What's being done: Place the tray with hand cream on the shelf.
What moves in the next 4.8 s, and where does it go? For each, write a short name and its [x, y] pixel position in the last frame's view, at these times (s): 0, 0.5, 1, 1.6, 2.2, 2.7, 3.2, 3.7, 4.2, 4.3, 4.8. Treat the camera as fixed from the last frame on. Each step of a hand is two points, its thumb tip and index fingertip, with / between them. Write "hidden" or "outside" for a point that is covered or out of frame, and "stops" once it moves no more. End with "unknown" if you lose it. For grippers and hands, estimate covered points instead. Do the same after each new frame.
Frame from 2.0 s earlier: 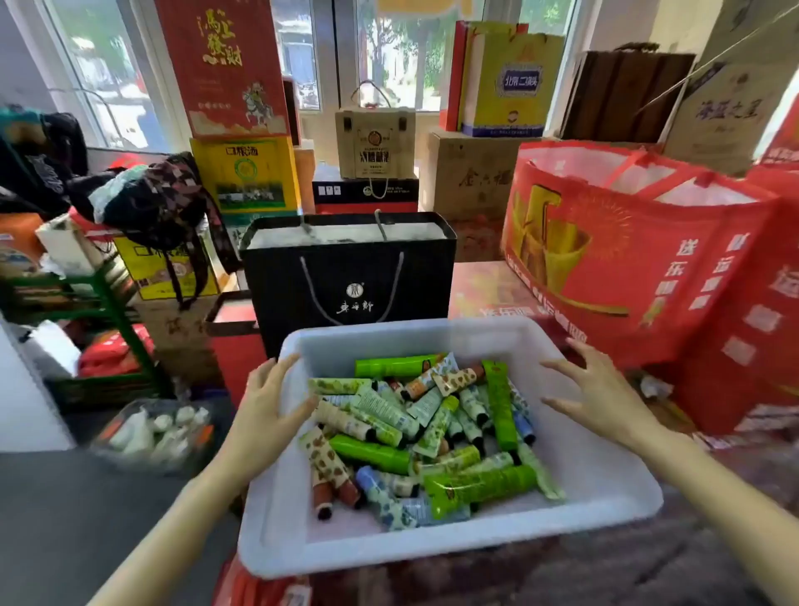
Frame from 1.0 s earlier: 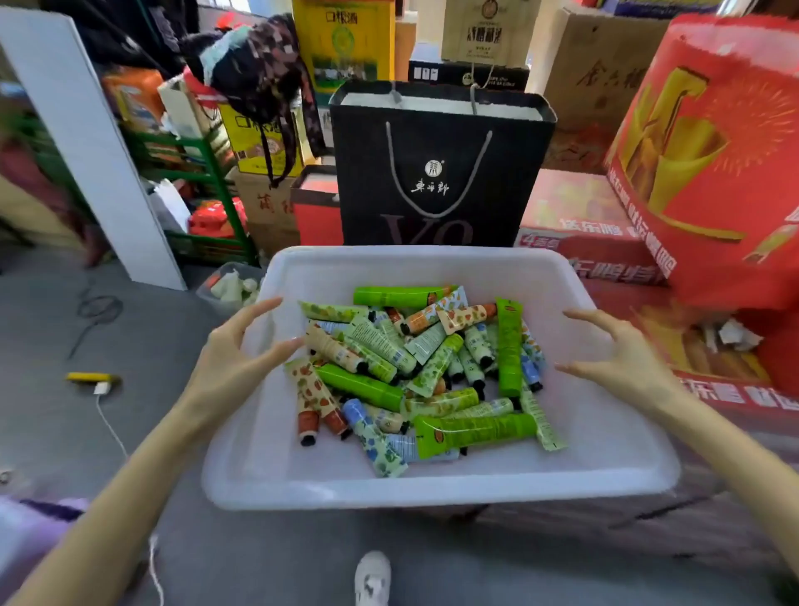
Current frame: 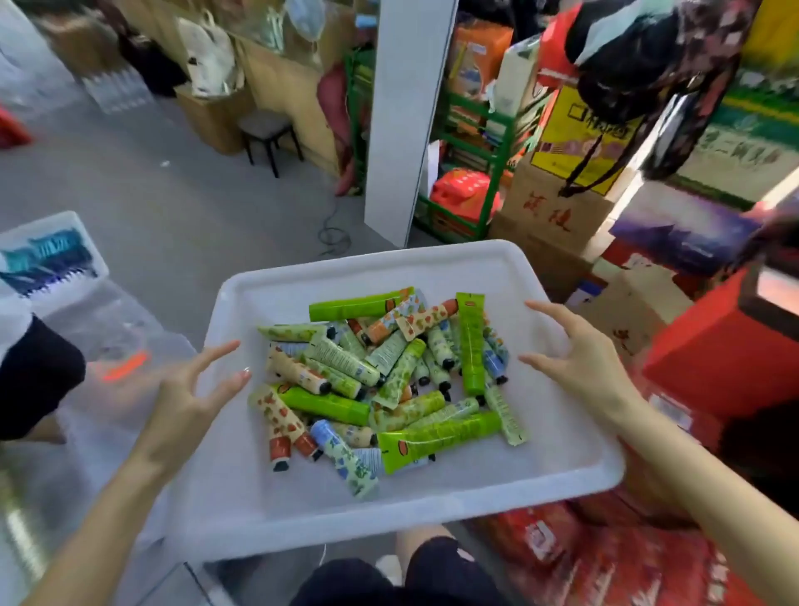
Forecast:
white plastic tray: [390, 394] [328, 232] [274, 138] [207, 63] [82, 34] outside outside outside outside outside outside
left hand: [253, 376]/[251, 340] [242, 210]/[229, 192] [201, 119]/[188, 104] [147, 39]/[132, 36] [21, 16]/outside outside outside outside outside outside outside
right hand: [520, 359]/[526, 302] [399, 193]/[398, 159] [320, 97]/[313, 75] [236, 31]/[224, 14] [94, 5]/outside outside outside outside outside outside outside

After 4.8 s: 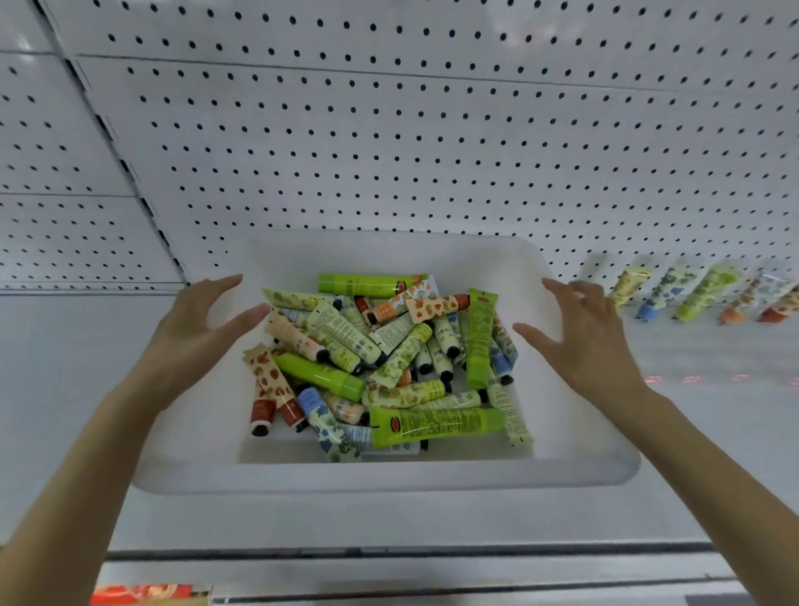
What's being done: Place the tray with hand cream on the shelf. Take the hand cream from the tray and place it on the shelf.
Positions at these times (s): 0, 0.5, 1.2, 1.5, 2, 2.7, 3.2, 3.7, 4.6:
large lime-green hand cream tube: [479, 339] [479, 339] [477, 333] [436, 291] [380, 286] [368, 293] [369, 282] [364, 290] [338, 274]
strawberry-print hand cream tube: [436, 306] [436, 306] [436, 306] [436, 306] [436, 306] [436, 305] [415, 289] [393, 291] [367, 275]
left hand: [267, 304]/[244, 269] [253, 295]/[242, 266] [264, 303]/[242, 266] [359, 293]/[353, 274] [380, 304]/[382, 301] [374, 308]/[387, 296] [378, 299]/[387, 280] [392, 311]/[389, 285] [369, 287]/[369, 269]
right hand: [519, 327]/[545, 283] [468, 310]/[482, 305] [466, 321]/[464, 317] [431, 273]/[433, 268] [427, 271]/[426, 268] [434, 304]/[445, 303] [404, 287]/[395, 285] [410, 282]/[409, 289] [429, 310]/[443, 325]

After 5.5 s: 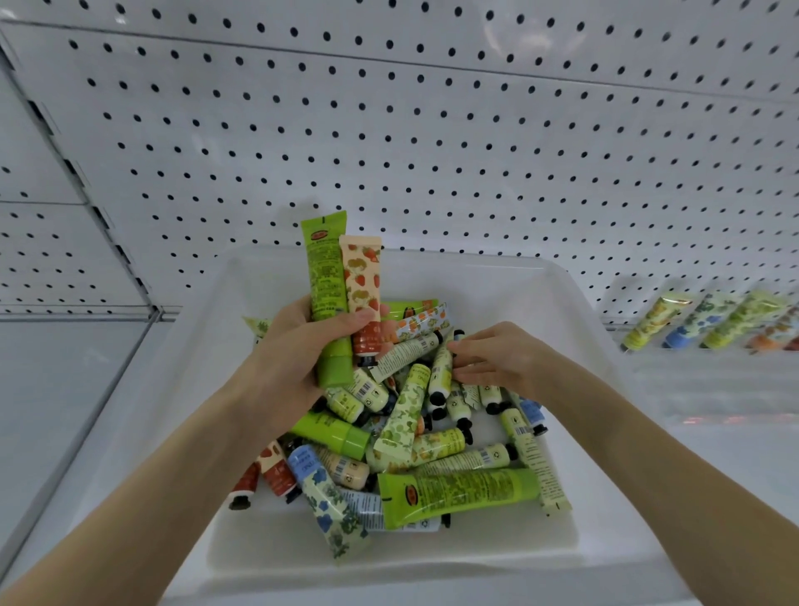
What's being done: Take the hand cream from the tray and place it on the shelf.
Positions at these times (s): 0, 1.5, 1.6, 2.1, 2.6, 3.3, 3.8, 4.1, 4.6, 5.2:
large lime-green hand cream tube: [330, 299] [347, 324] [354, 326] [344, 304] [311, 280] [316, 285] [382, 309] [577, 293] outside outside
strawberry-print hand cream tube: [363, 295] [380, 323] [385, 308] [375, 286] [338, 262] [342, 265] [411, 291] [614, 344] outside outside
small pale green hand cream tube: [441, 372] [424, 313] [411, 310] [391, 305] [358, 279] [361, 280] [422, 307] [614, 285] outside outside
light blue and orange hand cream tube: [416, 325] [416, 325] [416, 325] [416, 325] [409, 341] [418, 330] [517, 331] outside outside outside
left hand: [376, 313]/[377, 291] [390, 315]/[400, 316] [395, 321]/[407, 323] [407, 332]/[393, 310] [372, 303]/[366, 286] [370, 298]/[367, 286] [437, 324]/[430, 308] [641, 304]/[627, 293] outside outside
right hand: [443, 347]/[449, 354] [431, 293]/[411, 284] [425, 290]/[407, 280] [423, 286]/[433, 274] [432, 327]/[453, 314] [438, 308]/[470, 330] [500, 302]/[510, 305] [733, 301]/[728, 306] outside outside

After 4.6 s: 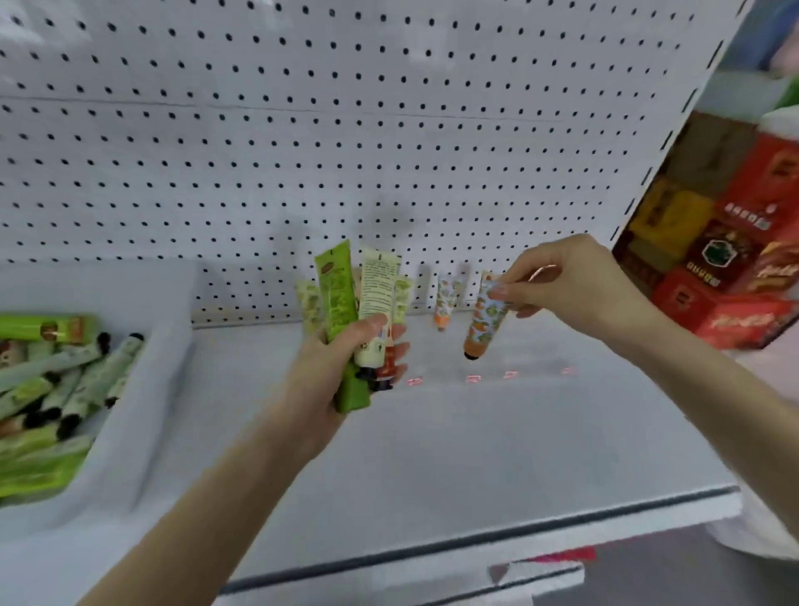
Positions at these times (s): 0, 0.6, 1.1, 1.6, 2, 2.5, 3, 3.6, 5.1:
large lime-green hand cream tube: [342, 326] [392, 343] [391, 337] [405, 342] [410, 340] [413, 339] [418, 339] [435, 353] [331, 405]
strawberry-print hand cream tube: [386, 362] [429, 370] [402, 319] [413, 323] [422, 327] [420, 319] [427, 322] [454, 343] [358, 404]
small pale green hand cream tube: [376, 310] [421, 332] [414, 327] [426, 333] [431, 330] [433, 329] [440, 330] [471, 351] [430, 301]
light blue and orange hand cream tube: [487, 317] [492, 305] [473, 289] [468, 293] [467, 298] stops
left hand: [385, 320]/[392, 314] [430, 336]/[426, 332] [427, 329]/[419, 327] [440, 335]/[430, 330] [444, 332]/[433, 329] [446, 332]/[436, 329] [454, 334]/[442, 329] [490, 368]/[463, 349] [359, 413]/[353, 394]
right hand: [486, 293]/[497, 293] [492, 281]/[504, 279] [476, 265]/[482, 264] [469, 266]/[477, 266] [466, 274]/[473, 273] [467, 275]/[472, 275] [486, 268]/[480, 261] [457, 313]/[475, 317] [421, 290]/[430, 282]

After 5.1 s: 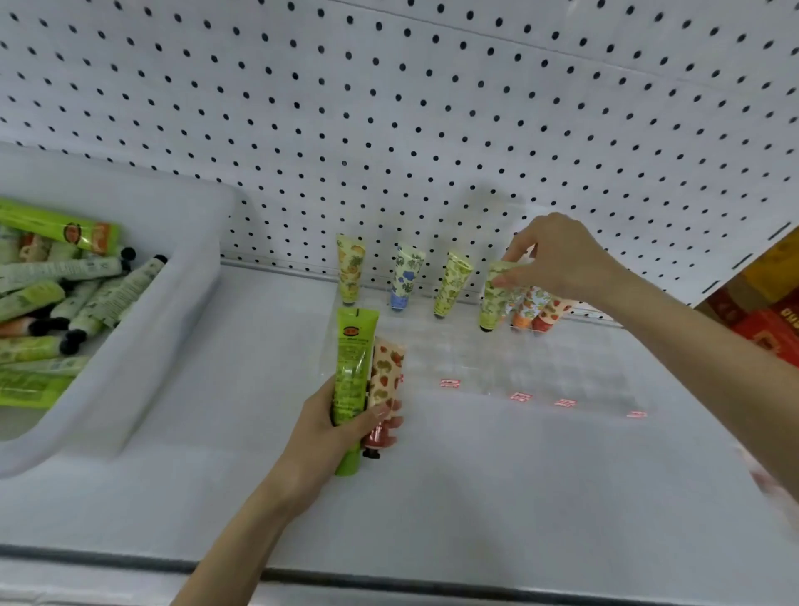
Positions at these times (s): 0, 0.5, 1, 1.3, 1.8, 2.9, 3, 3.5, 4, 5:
large lime-green hand cream tube: [352, 390] [348, 385] [349, 386] [349, 387] [350, 388] [536, 405] [534, 407] [528, 401] [526, 400] [608, 398]
strawberry-print hand cream tube: [383, 396] [383, 389] [383, 390] [383, 391] [384, 392] [610, 306] [599, 296] [582, 307] stops
small pale green hand cream tube: [496, 296] [483, 281] [480, 289] stops
left hand: [382, 407]/[379, 383] [380, 405]/[378, 383] [382, 406]/[380, 381] [382, 407]/[379, 382] [384, 408]/[381, 388] [535, 396]/[544, 408] [532, 397]/[541, 410] [524, 398]/[532, 413] [522, 397]/[528, 412] [594, 389]/[603, 399]
right hand: [487, 281]/[501, 273] [477, 269]/[492, 260] [476, 272]/[489, 264] [475, 267]/[488, 256] [493, 260]/[503, 241] [621, 298]/[630, 298] [612, 288]/[620, 287] [589, 300]/[596, 295] [586, 305]/[592, 301] [638, 362]/[624, 352]

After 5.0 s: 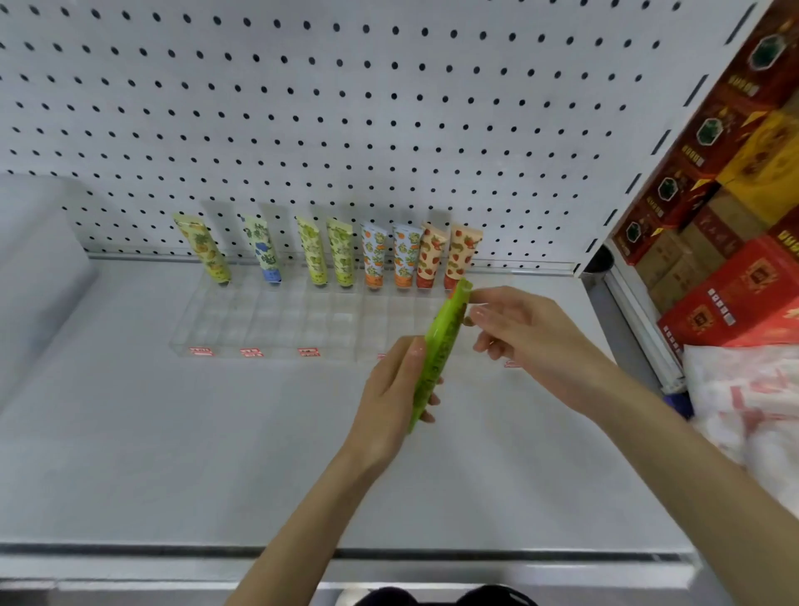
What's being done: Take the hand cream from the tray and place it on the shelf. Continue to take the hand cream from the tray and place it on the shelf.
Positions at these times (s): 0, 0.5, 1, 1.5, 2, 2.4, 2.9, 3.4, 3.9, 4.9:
large lime-green hand cream tube: [437, 352] [490, 351] [542, 251] [523, 237] [521, 244] [521, 245] [499, 253] [499, 253] [499, 253] hidden
left hand: [426, 344]/[445, 354] [490, 365]/[480, 355] [429, 352]/[400, 321] [415, 361]/[392, 330] [416, 361]/[393, 334] [412, 359]/[388, 325] [345, 352]/[336, 306] outside unknown
right hand: [468, 311]/[460, 301] [506, 321]/[493, 330] [557, 225]/[549, 227] [534, 215]/[532, 208] [525, 230]/[528, 224] [524, 248]/[521, 237] [504, 325]/[533, 268] [173, 412]/[250, 277] outside outside

